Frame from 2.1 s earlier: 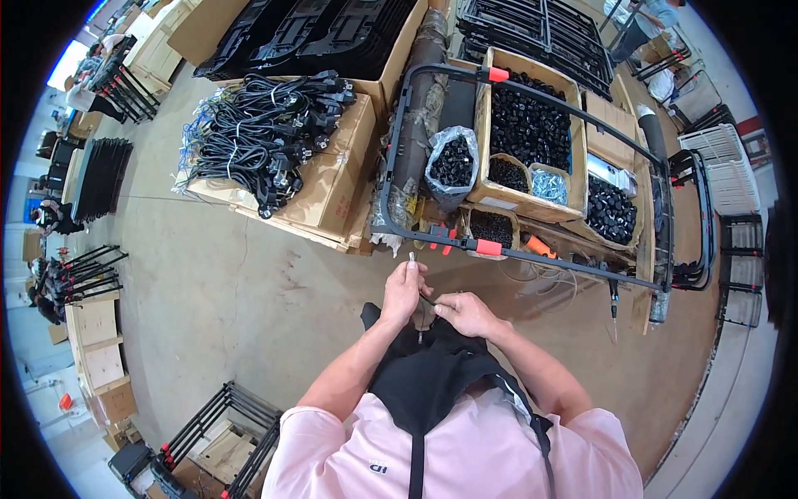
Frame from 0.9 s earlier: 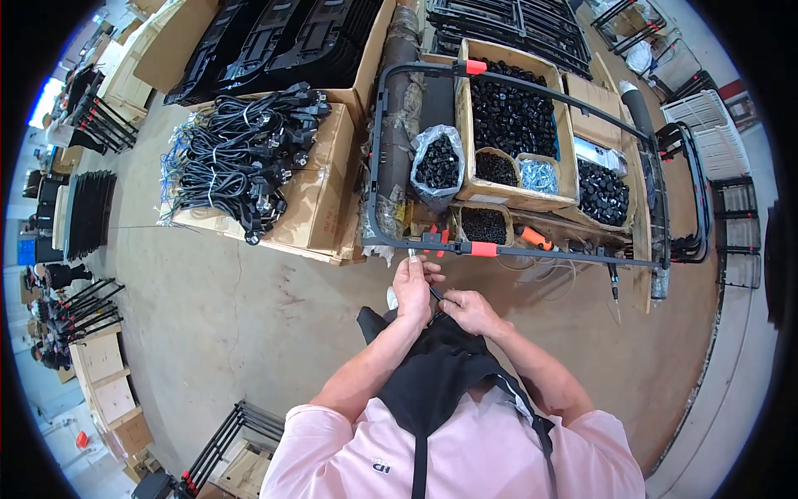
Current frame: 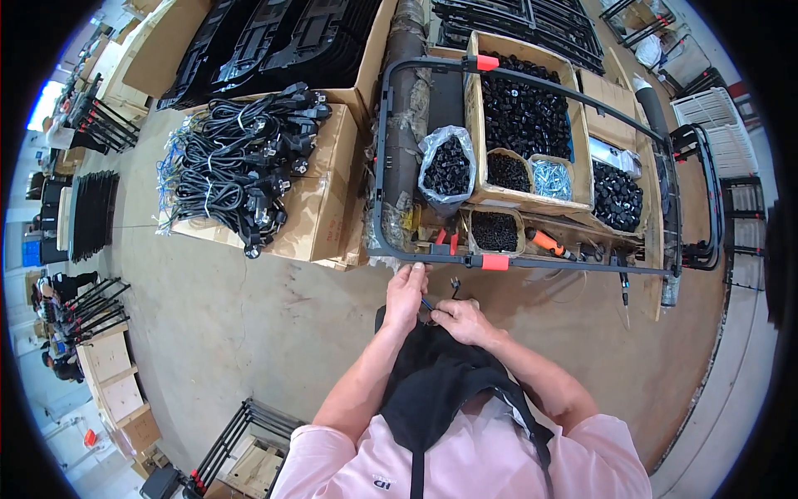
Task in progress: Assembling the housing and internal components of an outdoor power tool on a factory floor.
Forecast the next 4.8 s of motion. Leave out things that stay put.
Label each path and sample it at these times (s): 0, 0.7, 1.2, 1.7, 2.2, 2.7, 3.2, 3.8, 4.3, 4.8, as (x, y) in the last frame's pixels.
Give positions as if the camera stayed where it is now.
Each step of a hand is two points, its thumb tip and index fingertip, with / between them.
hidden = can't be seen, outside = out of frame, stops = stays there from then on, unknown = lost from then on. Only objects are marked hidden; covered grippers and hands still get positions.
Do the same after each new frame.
black power cord with colored wire ends: (428, 306) (430, 307) (424, 292) (426, 302) (419, 295) (417, 296) (417, 244) (414, 237) (417, 234) (424, 238)
left hand: (418, 264)/(430, 270) (419, 273)/(427, 277) (402, 307)/(404, 301) (412, 311)/(417, 321) (412, 323)/(420, 330) (416, 328)/(422, 333) (414, 269)/(422, 269) (420, 267)/(425, 269) stops
right hand: (433, 316)/(436, 317) (433, 327)/(430, 326) (426, 300)/(419, 304) (434, 274)/(439, 275) (417, 235)/(424, 241) (409, 229)/(414, 240) (416, 198)/(417, 196) (401, 190)/(407, 205) (420, 187)/(420, 187) (445, 179)/(441, 168)

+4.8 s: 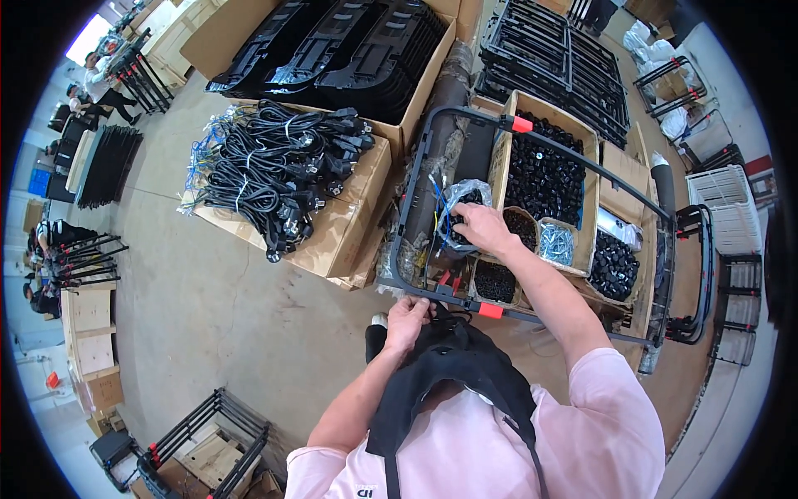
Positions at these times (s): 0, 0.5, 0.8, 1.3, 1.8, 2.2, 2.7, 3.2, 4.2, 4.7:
black power cord with colored wire ends: (430, 277) (427, 275) (429, 274) (430, 279) (428, 282) (430, 279) (424, 306) (410, 307) (404, 308) (404, 312)
small black plastic cord clip: hidden (473, 225) (456, 338) (448, 361) (425, 304) (428, 303) (419, 301) (408, 300) stops
left hand: (425, 299)/(429, 304) (426, 298)/(432, 304) (427, 298)/(432, 303) (426, 297)/(430, 304) (422, 297)/(422, 301) (422, 295)/(423, 304) (420, 306)/(419, 317) (413, 308)/(417, 307) (410, 309)/(414, 314) (406, 309)/(411, 315)
right hand: (460, 227)/(459, 216) (475, 228)/(471, 221) (458, 344)/(458, 341) (452, 360)/(448, 359) (429, 302)/(424, 302) (431, 297)/(424, 298) (427, 307)/(424, 299) (420, 312)/(418, 302) (415, 309)/(413, 306) (415, 313)/(414, 308)

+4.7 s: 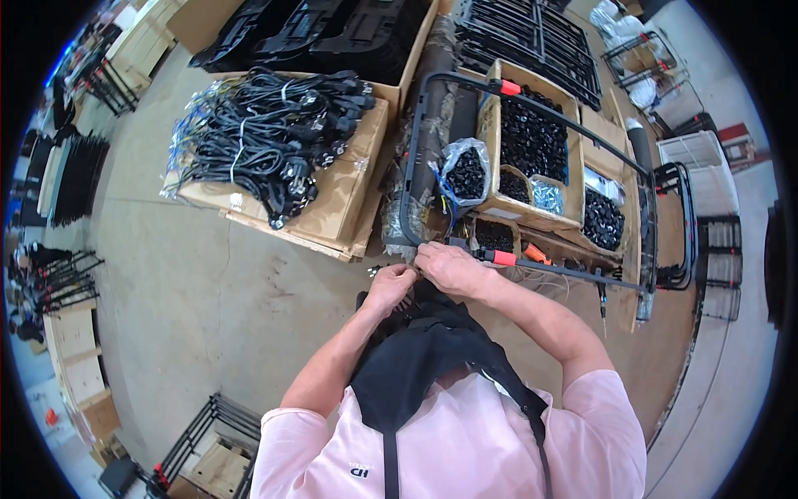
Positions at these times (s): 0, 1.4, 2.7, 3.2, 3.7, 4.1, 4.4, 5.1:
black power cord with colored wire ends: (413, 274) (424, 272) (419, 248) (426, 238) (420, 253) (418, 268) (414, 267) (425, 270)
red-handled pliers: (459, 242) (446, 294) (431, 292) (433, 284) (433, 284) (437, 288) (439, 284) (453, 268)
left hand: (413, 272)/(418, 278) (425, 269)/(431, 274) (426, 263)/(428, 265) (444, 233)/(425, 231) (447, 224)/(430, 224) (445, 223)/(429, 223) (443, 222)/(426, 224) (441, 229)/(425, 233)
right hand: (426, 273)/(424, 267) (451, 309)/(461, 287) (429, 319)/(450, 284) (427, 311)/(451, 281) (422, 303)/(448, 279) (424, 308)/(440, 275) (433, 310)/(444, 281) (448, 277)/(450, 275)

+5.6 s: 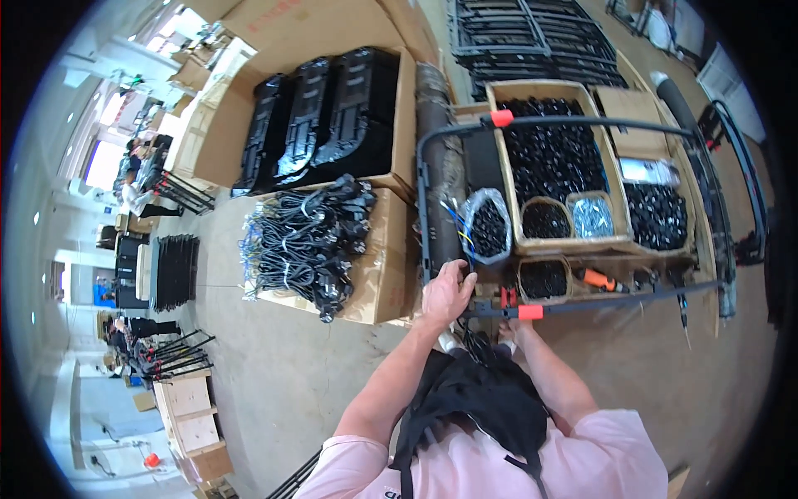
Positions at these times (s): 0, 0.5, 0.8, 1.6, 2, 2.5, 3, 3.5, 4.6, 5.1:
black vented plastic cover: (362, 119) (347, 106) (313, 99) (458, 210) (454, 220) (447, 209) stops
orange pneumatic screwdriver: (600, 279) (600, 279) (600, 279) (600, 279) (600, 279) (600, 279) (600, 279) (597, 275) (621, 341) (659, 336)
left hand: (465, 273)/(457, 267) (356, 161)/(344, 148) (316, 130)/(310, 129) (423, 297)/(414, 283) (445, 302)/(428, 281) (490, 274)/(489, 264) (547, 294)/(553, 278) (538, 280)/(536, 279) (552, 270)/(553, 278) (560, 262)/(564, 270)
right hand: (501, 306)/(498, 308) (561, 349)/(560, 347) (535, 347)/(534, 340) (483, 226)/(490, 221) (473, 239)/(478, 234) (584, 238)/(581, 230) (611, 352)/(605, 351) (578, 279)/(572, 283) (609, 339)/(608, 330) (633, 337)/(655, 310)

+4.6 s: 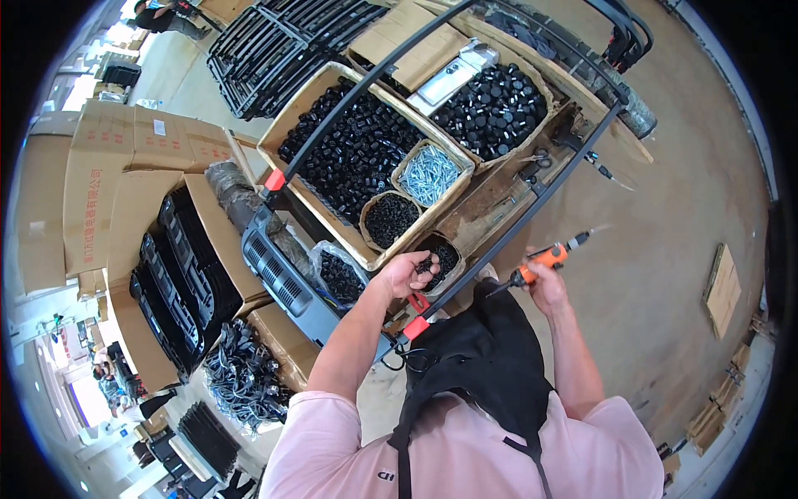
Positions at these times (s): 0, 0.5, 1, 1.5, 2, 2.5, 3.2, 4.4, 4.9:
orange pneumatic screwdriver: (544, 262) (544, 289) (450, 295) (397, 305) (312, 319) (266, 304) (268, 314) (370, 313) (418, 313)
handful of small black screws: (423, 267) (414, 280) (397, 310) (386, 323) (337, 324) (328, 337) (357, 337) (398, 347) (426, 363)
left hand: (431, 252)/(436, 260) (417, 259)/(426, 261) (373, 291)/(387, 290) (357, 311)/(365, 304) (311, 315)/(318, 306) (311, 326)/(316, 315) (341, 328)/(349, 319) (377, 331)/(390, 326) (405, 347)/(414, 346)
right hand: (533, 266)/(529, 253) (520, 299)/(529, 253) (441, 307)/(425, 266) (398, 316)/(375, 283) (313, 336)/(290, 302) (268, 320)/(252, 294) (274, 327)/(262, 312) (368, 333)/(347, 295) (419, 328)/(394, 292)

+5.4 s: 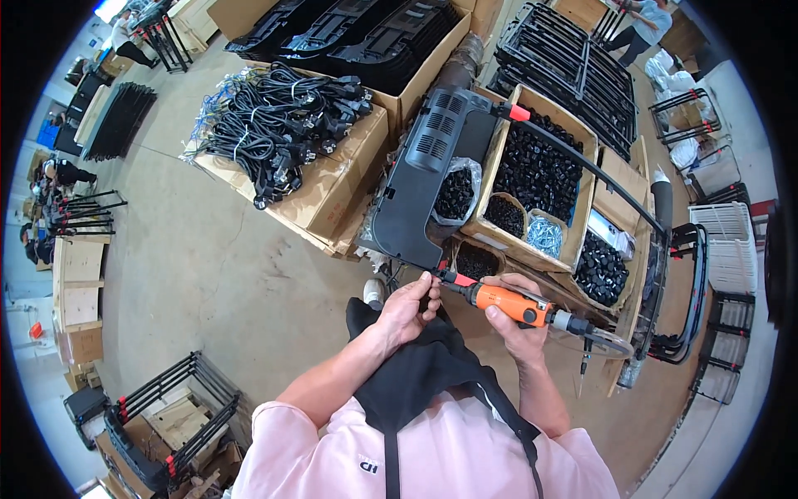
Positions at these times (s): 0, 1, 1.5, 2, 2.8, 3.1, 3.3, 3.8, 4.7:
orange pneumatic screwdriver: (512, 306) (482, 295) (478, 280) (459, 291) (473, 286) (465, 285) (466, 286) (456, 301) (430, 276)
handful of small black screws: (424, 306) (418, 307) hidden hidden (399, 292) (401, 294) (401, 294) (401, 297) (398, 307)
left hand: (427, 274)/(438, 284) (424, 288)/(435, 293) (420, 268)/(430, 270) (426, 254)/(430, 244) (393, 258)/(416, 277) (399, 260)/(419, 284) (402, 260)/(420, 285) (410, 263)/(417, 290) (410, 287)/(422, 287)
right hand: (489, 311)/(505, 277) (460, 295)/(478, 268) (452, 285)/(464, 257) (441, 292)/(448, 264) (447, 293)/(461, 256) (439, 296)/(453, 258) (440, 297)/(454, 258) (432, 311)/(441, 275) (412, 283)/(417, 253)

